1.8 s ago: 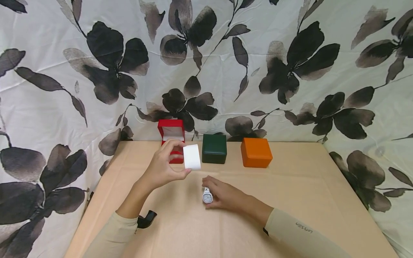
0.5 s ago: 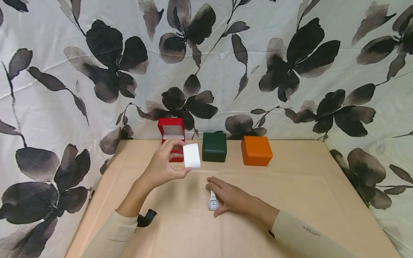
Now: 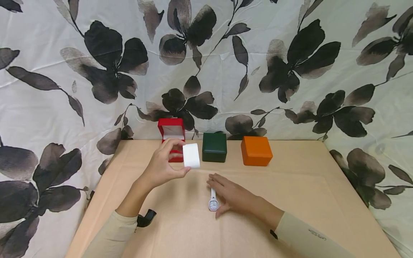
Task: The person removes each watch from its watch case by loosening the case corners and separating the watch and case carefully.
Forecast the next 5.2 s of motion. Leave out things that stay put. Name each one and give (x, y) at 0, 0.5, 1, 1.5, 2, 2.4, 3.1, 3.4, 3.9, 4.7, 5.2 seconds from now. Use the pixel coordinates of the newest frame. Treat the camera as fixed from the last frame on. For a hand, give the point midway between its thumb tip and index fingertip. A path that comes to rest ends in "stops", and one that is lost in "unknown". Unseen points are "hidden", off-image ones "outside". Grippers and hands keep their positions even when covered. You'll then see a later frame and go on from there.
white watch cushion: (191, 156) (186, 151) (179, 147) (174, 146) stops
left hand: (192, 157) (188, 152) (180, 147) (175, 145) (173, 145) (173, 143) (174, 145) (174, 146) (174, 147) (178, 144) (186, 145)
right hand: (216, 200) (221, 188) (227, 170) (228, 168) (232, 174) (229, 174) (205, 165) (198, 165) (189, 165) (199, 161) (215, 155)

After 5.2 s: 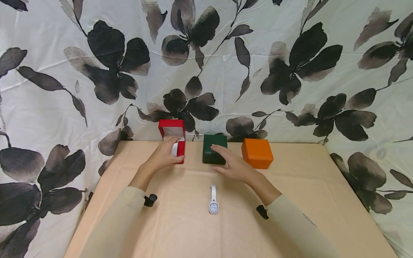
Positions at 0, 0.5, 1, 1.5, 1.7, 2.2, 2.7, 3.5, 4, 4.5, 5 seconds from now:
left hand: (187, 148) (199, 153) (207, 156) (209, 157) (210, 156) (211, 158) (211, 157) (211, 158) stops
right hand: (216, 158) (225, 155) (227, 150) (227, 147) (227, 147) (227, 147) (226, 147) (226, 146) (226, 142) (226, 139) (227, 138)

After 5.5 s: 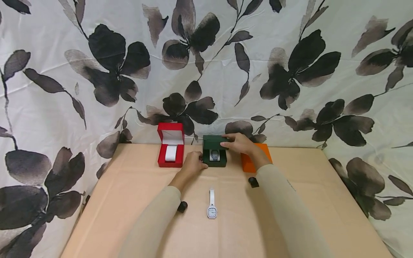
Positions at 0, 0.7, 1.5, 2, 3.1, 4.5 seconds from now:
left hand: (211, 163) (210, 163) (210, 164) (210, 164) (209, 160) (214, 153)
right hand: (226, 139) (226, 134) (228, 129) (229, 129) (231, 130) (229, 149)

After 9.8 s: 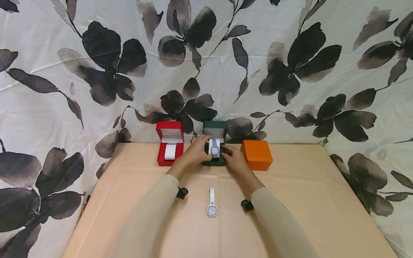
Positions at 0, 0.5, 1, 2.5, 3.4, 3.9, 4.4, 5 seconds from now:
blue-grey wristwatch: (215, 150) (214, 148) (213, 146) (220, 155) (223, 159) (224, 164) stops
white watch cushion: (214, 148) (213, 146) (212, 143) (219, 152) (222, 155) (223, 159) stops
left hand: (217, 148) (216, 145) (215, 144) (221, 151) (225, 155) (225, 159) (225, 161) (223, 159)
right hand: (226, 149) (227, 149) (228, 149) (230, 153) (227, 156) (225, 161) stops

